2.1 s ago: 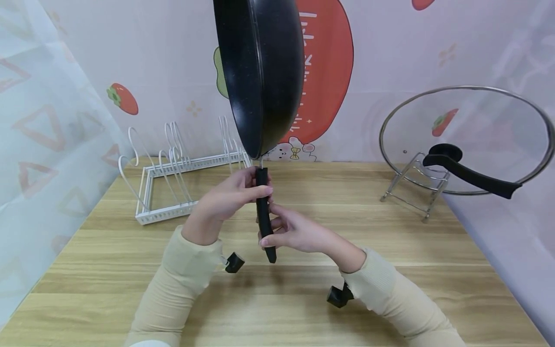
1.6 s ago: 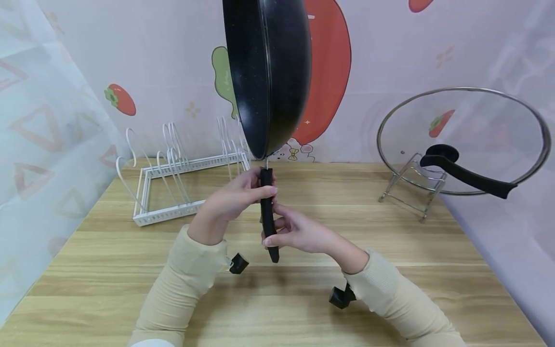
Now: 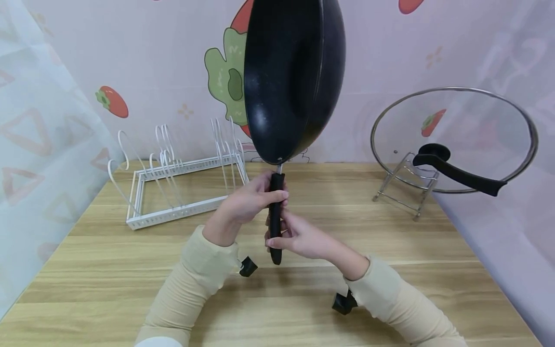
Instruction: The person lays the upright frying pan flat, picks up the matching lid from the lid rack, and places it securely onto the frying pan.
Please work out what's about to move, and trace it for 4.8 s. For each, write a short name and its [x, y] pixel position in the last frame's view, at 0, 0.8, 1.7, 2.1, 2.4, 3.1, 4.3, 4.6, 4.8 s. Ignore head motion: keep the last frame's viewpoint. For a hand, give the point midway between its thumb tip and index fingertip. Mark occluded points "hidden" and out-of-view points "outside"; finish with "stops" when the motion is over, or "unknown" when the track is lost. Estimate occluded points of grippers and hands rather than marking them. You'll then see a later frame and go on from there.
black frying pan: [294, 72] [313, 80] [309, 87] [309, 93] [312, 98] [313, 110] [314, 138] [314, 143] [313, 149]
left hand: [286, 192] [293, 196] [291, 202] [289, 204] [288, 206] [289, 208] [287, 221] stops
right hand: [267, 234] [269, 241] [267, 243] [267, 244] [264, 247] [262, 251] [257, 262] [256, 265] [254, 266]

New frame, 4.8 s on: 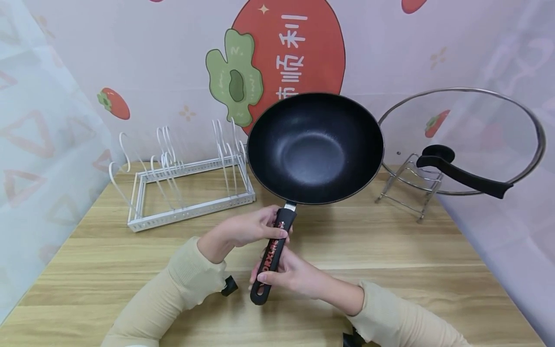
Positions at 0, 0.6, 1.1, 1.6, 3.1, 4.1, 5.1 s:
black frying pan: [315, 150] [311, 161] [312, 169] [313, 177] [312, 189] stops
left hand: [288, 228] [287, 234] [287, 240] [286, 245] [286, 257] stops
right hand: [255, 270] [255, 274] [255, 279] [253, 283] [251, 294] stops

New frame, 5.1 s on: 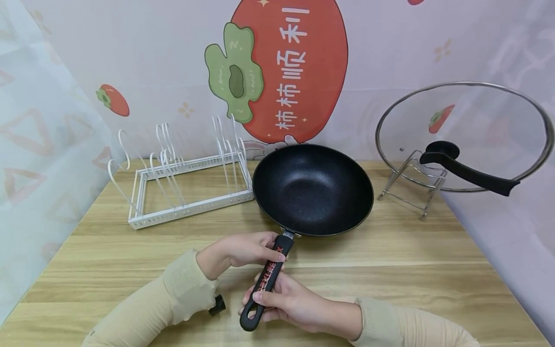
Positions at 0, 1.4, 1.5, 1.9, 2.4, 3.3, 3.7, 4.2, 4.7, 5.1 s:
left hand: [286, 258] [286, 254] [286, 254] [280, 253] [274, 250] [277, 227] [289, 197] [306, 165] [336, 149] [351, 132]
right hand: [251, 294] [253, 299] [254, 299] [263, 301] [271, 302] [295, 268] [317, 239] [338, 211] [376, 176] [408, 158]

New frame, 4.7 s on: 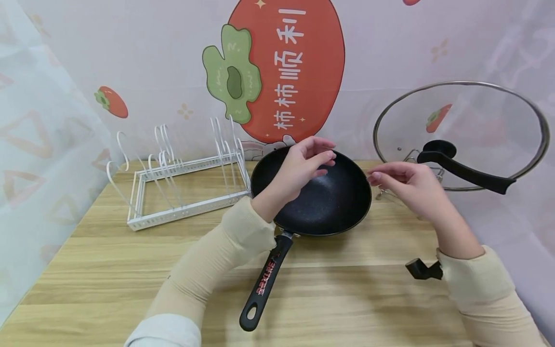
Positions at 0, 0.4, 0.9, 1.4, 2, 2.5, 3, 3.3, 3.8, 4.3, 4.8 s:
left hand: [333, 148] [348, 131] [369, 138] [397, 156] [405, 164] [409, 164] [408, 167] [408, 167] [407, 168] [402, 169] [400, 170]
right hand: [374, 176] [405, 157] [430, 139] [434, 146] [442, 152] [439, 152] [438, 151] [439, 151] [436, 152] [434, 155] [433, 158]

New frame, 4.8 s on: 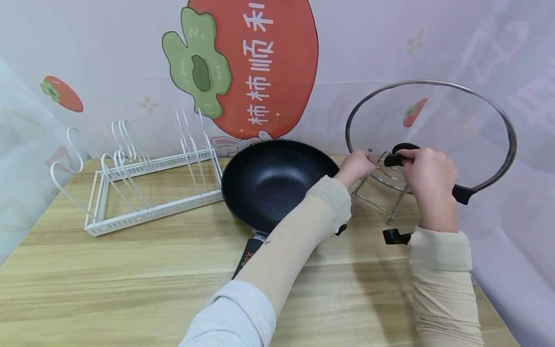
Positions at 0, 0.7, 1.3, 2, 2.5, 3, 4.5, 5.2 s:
glass lid with black handle: [431, 139] [430, 143] [429, 147] [430, 152] [429, 154] stops
small chrome wire lid rack: [382, 188] [380, 191] [378, 195] [377, 199] stops
left hand: [376, 167] [375, 171] [374, 174] [370, 178] [369, 179] [368, 179] [366, 182] [366, 183]
right hand: [407, 155] [403, 159] [401, 162] [400, 166] [398, 169] [397, 169] [394, 172] [391, 173]

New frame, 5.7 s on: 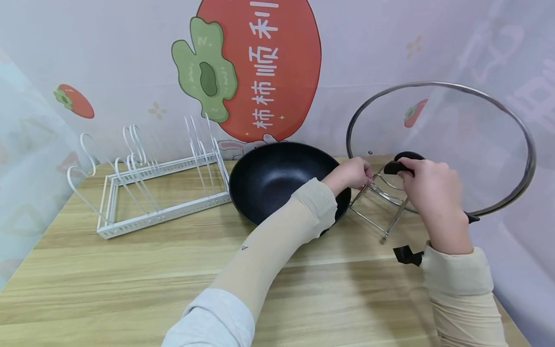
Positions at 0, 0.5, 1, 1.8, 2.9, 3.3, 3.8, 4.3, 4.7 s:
glass lid with black handle: [441, 150] [456, 143] [461, 135] [472, 122] [483, 97] [474, 91] [455, 87] [438, 86] [422, 88]
left hand: [372, 184] [372, 183] [373, 183] [372, 176] [348, 134] [338, 126] [328, 121] [315, 123] [308, 124]
right hand: [404, 165] [415, 159] [422, 154] [430, 146] [438, 135] [426, 130] [405, 129] [390, 128] [383, 129]

